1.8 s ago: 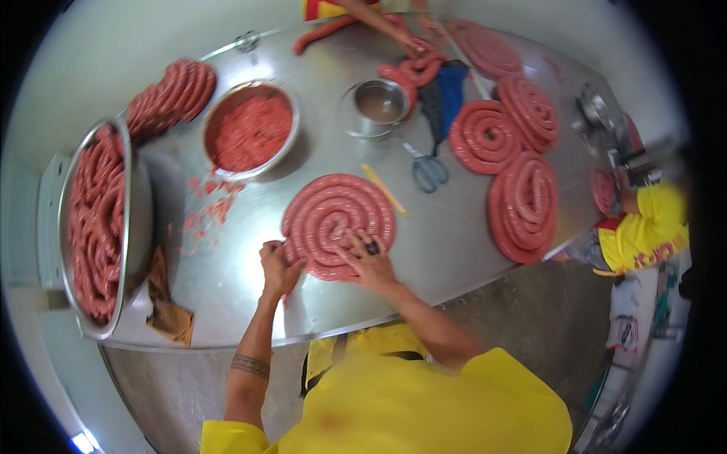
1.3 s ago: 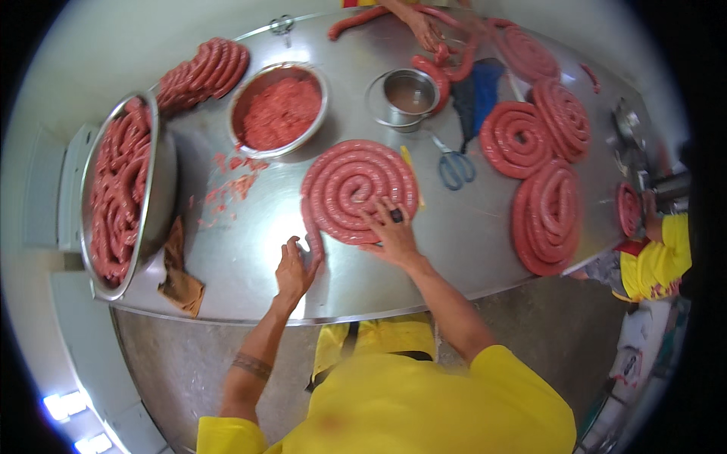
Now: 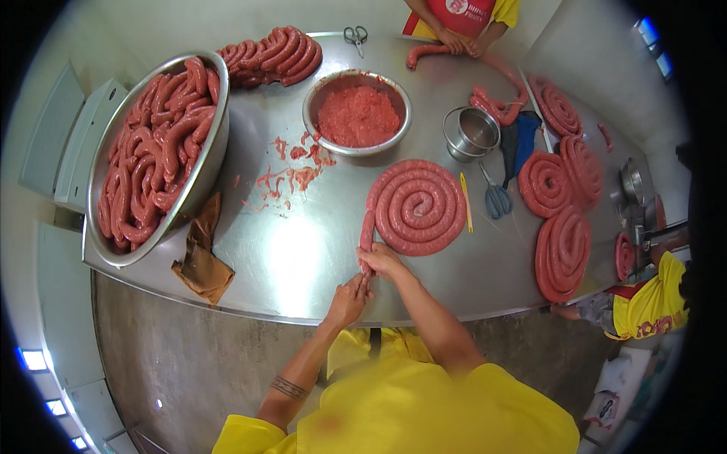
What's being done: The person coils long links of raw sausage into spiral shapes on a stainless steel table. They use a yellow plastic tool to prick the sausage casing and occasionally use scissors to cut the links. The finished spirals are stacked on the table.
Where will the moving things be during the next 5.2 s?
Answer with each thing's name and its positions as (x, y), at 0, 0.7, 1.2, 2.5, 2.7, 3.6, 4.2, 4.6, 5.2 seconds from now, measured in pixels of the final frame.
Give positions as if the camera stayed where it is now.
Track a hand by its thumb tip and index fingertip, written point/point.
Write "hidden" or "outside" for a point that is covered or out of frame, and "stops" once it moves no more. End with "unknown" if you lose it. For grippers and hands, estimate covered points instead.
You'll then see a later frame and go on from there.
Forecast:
long coiled raw sausage: (416, 208) (415, 209) (418, 209) (416, 214) (412, 224) stops
left hand: (368, 280)/(367, 283) (368, 256)/(372, 263) (303, 254)/(314, 270) (359, 227)/(370, 257) (389, 271)/(394, 296) (371, 258)/(376, 271) (365, 298)/(371, 308) (313, 289)/(322, 303) (366, 286)/(373, 296)
right hand: (353, 247)/(357, 258) (359, 235)/(357, 244) (358, 239)/(356, 237) (376, 288)/(376, 290) (394, 319)/(389, 314) (388, 308)/(390, 314) (346, 263)/(344, 278) (348, 271)/(344, 275) (369, 295)/(364, 303)

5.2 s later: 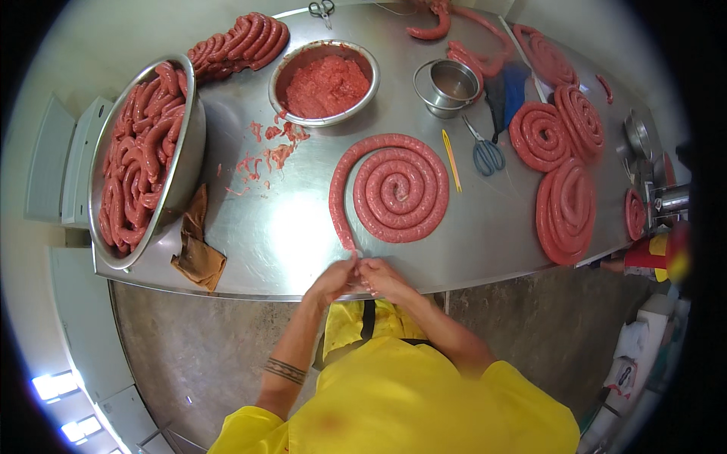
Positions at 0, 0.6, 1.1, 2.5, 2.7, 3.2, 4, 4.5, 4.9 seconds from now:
long coiled raw sausage: (396, 190) (391, 190) (391, 195) (397, 196) (396, 194) (397, 198) (377, 201) (386, 204) (383, 207)
yellow plastic twine needle: (452, 160) (452, 160) (459, 168) (460, 212) (389, 259) (298, 216) (260, 271) (365, 245) (246, 236)
left hand: (355, 257)/(364, 268) (307, 236)/(314, 248) (325, 245)/(327, 249) (314, 243)/(311, 242) (299, 248)/(295, 238) (322, 252)/(318, 258) (282, 256)/(278, 252) (284, 246)/(285, 246) (283, 250)/(284, 257)
right hand: (358, 266)/(354, 276) (352, 246)/(358, 249) (458, 175)/(457, 170) (462, 208)/(458, 203) (382, 253)/(378, 245) (309, 207)/(305, 188) (279, 263)/(269, 259) (369, 242)/(365, 235) (268, 246)/(257, 239)

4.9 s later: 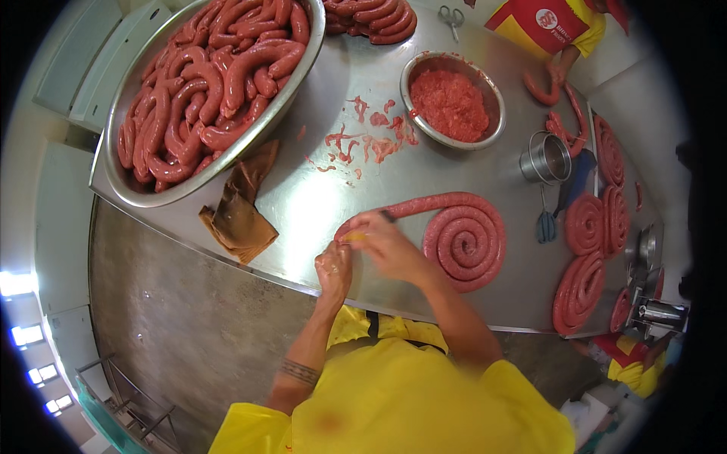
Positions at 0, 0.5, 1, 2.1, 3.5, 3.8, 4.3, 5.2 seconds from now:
long coiled raw sausage: (461, 241) (459, 242) (448, 243) (448, 242) (450, 246) (447, 246) (447, 225) (451, 248)
yellow plastic twine needle: (357, 237) (359, 220) (477, 224) (506, 288) (537, 278) (480, 245) (577, 333) (462, 158)
blue-handled scissors: (545, 221) (545, 221) (545, 221) (504, 273) (556, 247) stops
left hand: (345, 245)/(341, 252) (334, 251)/(334, 244) (366, 248)/(360, 257) (345, 293)/(343, 294) (372, 251)/(362, 245) (436, 311)/(426, 300) (423, 213)/(408, 211) (413, 244)/(418, 262)
right hand: (364, 250)/(352, 238) (370, 232)/(364, 218) (475, 205)/(471, 217) (495, 293)/(493, 284) (525, 280)/(531, 273) (470, 245)/(489, 238) (587, 324)/(582, 319) (466, 145)/(455, 140)

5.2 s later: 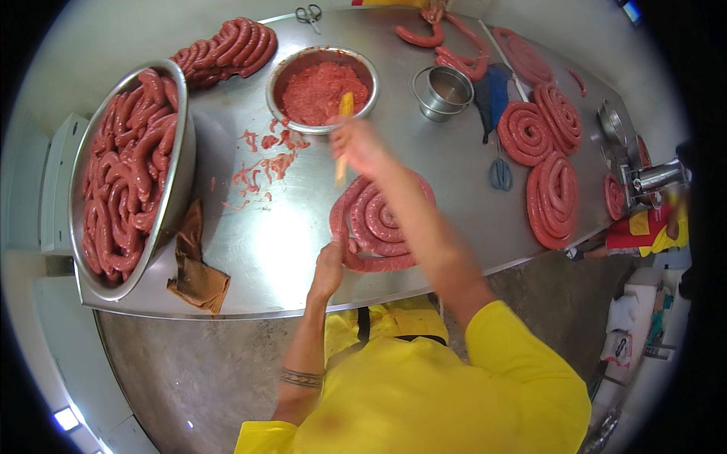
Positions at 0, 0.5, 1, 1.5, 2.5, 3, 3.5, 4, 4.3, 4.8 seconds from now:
long coiled raw sausage: (378, 222) (394, 218) (389, 218) (389, 221) (383, 229) (379, 229) (375, 238) stops
yellow plastic twine needle: (343, 137) (549, 182) (365, 335) (408, 93) (437, 129) (332, 230) (393, 169) (318, 237) (296, 237) (392, 164)
left hand: (336, 236)/(354, 250) (338, 224)/(346, 230) (324, 230)/(336, 234) (351, 243)/(348, 248) (335, 255)/(335, 257) (303, 270)/(307, 268) (314, 260)/(314, 260) (293, 275)/(292, 266) (298, 276)/(295, 268) (317, 269)/(318, 277)
right hand: (340, 124)/(330, 125) (547, 173)/(535, 163) (362, 329)/(355, 335) (402, 75)/(392, 79) (414, 131)/(408, 139) (338, 242)/(329, 233) (408, 146)/(398, 158) (307, 255)/(299, 247) (295, 252)/(289, 242) (387, 145)/(380, 155)

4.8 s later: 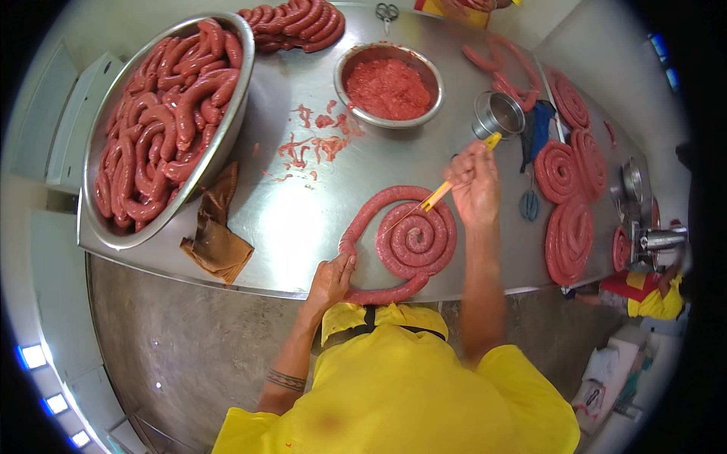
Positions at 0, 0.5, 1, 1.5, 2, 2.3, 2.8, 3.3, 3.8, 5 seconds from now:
long coiled raw sausage: (411, 241) (406, 240) (379, 224) (373, 227) (413, 232) (410, 235) (422, 235) (415, 237) stops
yellow plastic twine needle: (460, 173) (444, 231) (466, 234) (469, 175) (545, 224) (502, 318) (531, 220) (500, 301) (554, 249) (555, 222)
left hand: (352, 257)/(350, 265) (357, 273)/(365, 275) (414, 272)/(416, 270) (415, 272)/(403, 266) (470, 246)/(472, 252) (459, 239)/(463, 244) (458, 224)/(459, 233) (461, 242)/(465, 248) (459, 246)/(457, 254) (461, 261)/(453, 270)
right hand: (459, 155)/(451, 162) (437, 230)/(444, 221) (455, 236)/(464, 220) (467, 184)/(462, 178) (545, 228)/(539, 225) (508, 310)/(501, 305) (532, 217)/(532, 211) (503, 303)/(500, 297) (553, 243)/(553, 240) (552, 224)/(552, 218)

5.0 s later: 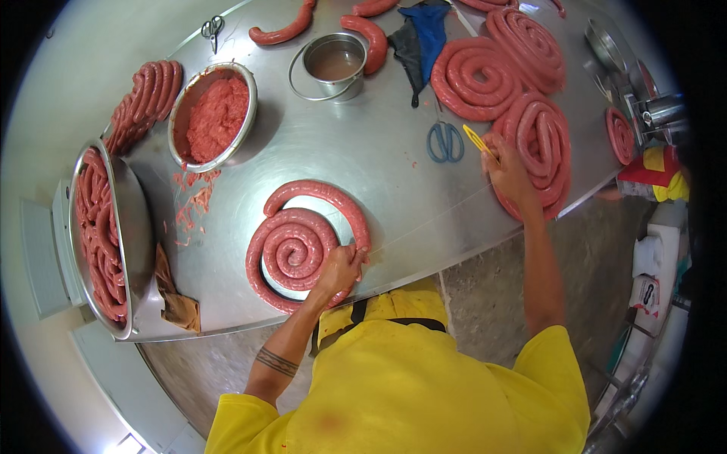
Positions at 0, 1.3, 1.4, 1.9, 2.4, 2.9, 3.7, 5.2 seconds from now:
yellow plastic twine needle: (487, 151) (396, 215) (406, 216) (408, 221) (559, 152) (397, 202) (582, 225) (582, 239)
left hand: (364, 252)/(363, 262) (367, 220)/(371, 230) (371, 220)/(376, 231) (382, 219)/(378, 220) (361, 214)/(361, 219) (354, 228)/(358, 220) (380, 235)/(380, 238) (382, 279)/(382, 273)
right hand: (485, 155)/(481, 147) (387, 207)/(381, 217) (399, 207)/(394, 219) (400, 220)/(392, 227) (607, 149)/(600, 141) (400, 218)/(400, 206) (579, 220)/(573, 221) (582, 219)/(578, 220)

